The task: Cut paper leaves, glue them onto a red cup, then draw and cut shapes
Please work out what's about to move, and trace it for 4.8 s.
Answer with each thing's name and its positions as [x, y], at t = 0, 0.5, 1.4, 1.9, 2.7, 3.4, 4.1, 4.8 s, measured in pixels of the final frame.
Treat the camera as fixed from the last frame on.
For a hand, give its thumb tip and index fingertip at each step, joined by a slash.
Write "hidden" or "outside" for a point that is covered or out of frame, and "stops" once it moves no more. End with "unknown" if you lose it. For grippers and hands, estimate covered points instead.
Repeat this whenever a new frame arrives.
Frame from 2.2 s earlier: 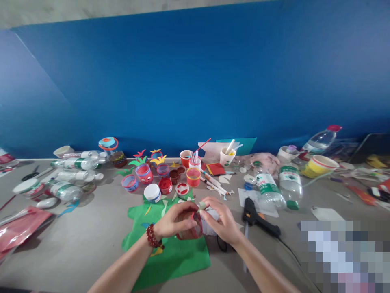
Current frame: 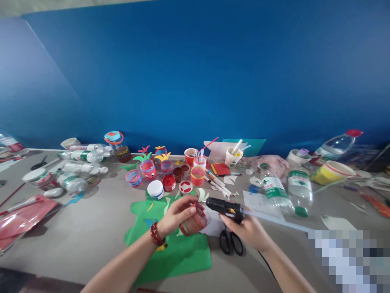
right hand: [222, 215]/[222, 218] [224, 216]/[223, 218] [224, 217]/[225, 219] [222, 215]/[228, 222] stops

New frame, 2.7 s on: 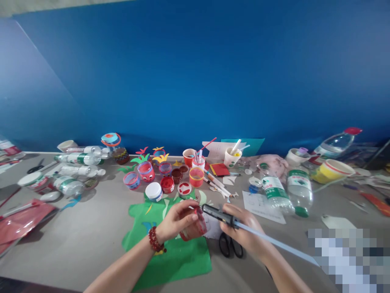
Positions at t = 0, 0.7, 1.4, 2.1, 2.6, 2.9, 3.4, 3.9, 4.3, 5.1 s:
red cup with pale green paper leaves: [194, 225] [194, 225] [195, 223] [194, 223] [194, 221] [193, 221] [194, 217] [197, 219] [199, 222] [202, 223]
black hot glue gun: [220, 215] [219, 215] [220, 215] [220, 215] [248, 208] [263, 204] [255, 215] [259, 220] stops
left hand: [197, 215]/[199, 206] [198, 217]/[200, 206] [198, 216]/[199, 203] [198, 217]/[195, 200] [194, 209]/[196, 197] [191, 207]/[194, 197] [187, 208]/[192, 195] [186, 210]/[191, 197] [189, 212]/[193, 202] [190, 213]/[196, 205]

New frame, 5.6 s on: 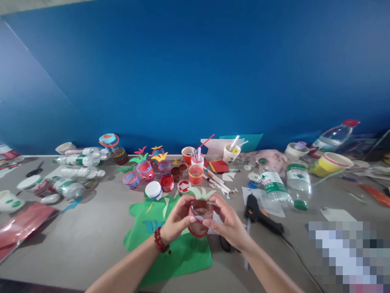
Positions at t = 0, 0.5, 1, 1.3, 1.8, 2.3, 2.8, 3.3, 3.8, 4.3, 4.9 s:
left hand: [194, 218]/[194, 200] [192, 216]/[193, 199] [192, 216]/[194, 199] [192, 216]/[193, 198] [192, 215]/[194, 200] [192, 214]/[193, 199] [191, 211]/[192, 197] [193, 212]/[193, 193] [199, 222]/[197, 198] [199, 210]/[200, 198] [199, 202]/[202, 201]
right hand: [204, 220]/[204, 204] [205, 218]/[207, 204] [205, 217]/[206, 204] [205, 217]/[206, 203] [205, 216]/[206, 204] [206, 217]/[205, 204] [203, 217]/[204, 201] [208, 207]/[206, 194] [209, 204]/[207, 199] [208, 205]/[208, 203] [207, 204]/[208, 203]

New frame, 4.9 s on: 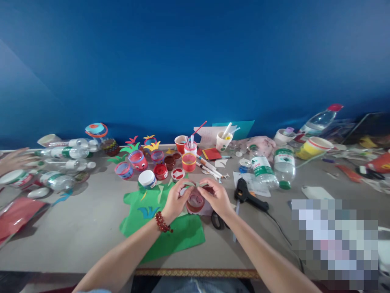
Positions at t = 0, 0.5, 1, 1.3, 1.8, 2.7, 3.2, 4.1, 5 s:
red cup with pale green paper leaves: [195, 201] [195, 201] [195, 201] [195, 201] [196, 200] [187, 190] [153, 171] [130, 182] [183, 189]
left hand: [192, 187]/[194, 186] [191, 187]/[193, 186] [190, 191]/[193, 188] [190, 191]/[192, 186] [189, 204]/[194, 201] [178, 183]/[179, 185] [142, 173]/[145, 174] [125, 182]/[128, 181] [180, 191]/[183, 193]
right hand: [199, 188]/[200, 187] [200, 187]/[200, 187] [202, 191]/[201, 188] [200, 190]/[200, 187] [219, 177]/[214, 173] [211, 179]/[210, 176] [211, 178]/[212, 184] [207, 181]/[209, 191] [211, 177]/[212, 188]

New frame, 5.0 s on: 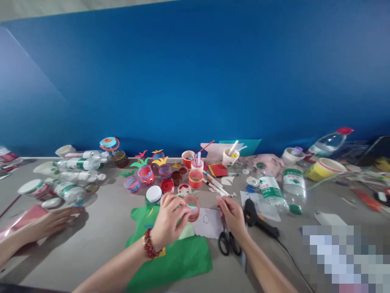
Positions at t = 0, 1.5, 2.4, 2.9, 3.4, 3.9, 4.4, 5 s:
red cup with pale green paper leaves: [191, 208] [202, 209] [202, 211] [203, 210] [202, 210] [200, 196] [201, 196] [204, 195]
left hand: [188, 212]/[191, 214] [185, 223]/[179, 232] [196, 216]/[191, 189] [197, 214]/[194, 193] [202, 209]/[202, 198] [198, 202]/[197, 184] [199, 204]/[201, 186] [191, 215]/[192, 208]
right hand: [219, 198]/[220, 209] [217, 199]/[217, 203] [212, 211]/[210, 196] [212, 211]/[209, 195] [211, 211]/[209, 194] [220, 198]/[221, 190] [236, 193]/[236, 191] [221, 211]/[220, 205]

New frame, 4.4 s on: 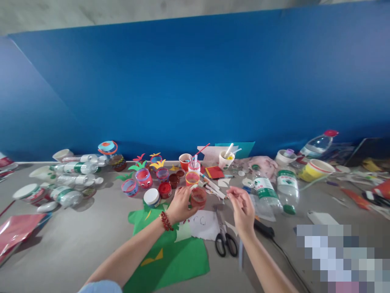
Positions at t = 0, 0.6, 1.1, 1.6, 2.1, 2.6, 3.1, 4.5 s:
black-handled scissors: [224, 238] [224, 238] [222, 234] [232, 231] [233, 234] [232, 229] stops
pale green paper scrap: [183, 232] [183, 232] [182, 230] [165, 220] stops
pink cup with green paper leaves: [143, 177] [143, 177] [143, 177] [143, 177] [143, 177] [143, 177] [143, 177] [106, 196]
left hand: [196, 206]/[198, 188] [187, 217]/[189, 210] [181, 236]/[179, 230] [162, 219]/[160, 218] [191, 245]/[192, 219] [185, 240]/[188, 221] [141, 195]/[142, 194] [90, 206]/[97, 203]
right hand: [231, 194]/[231, 192] [216, 211]/[215, 206] [223, 243]/[219, 223] [234, 238]/[231, 221] [236, 241]/[233, 223] [233, 235]/[231, 221] [230, 231]/[228, 218] [228, 230]/[228, 220]

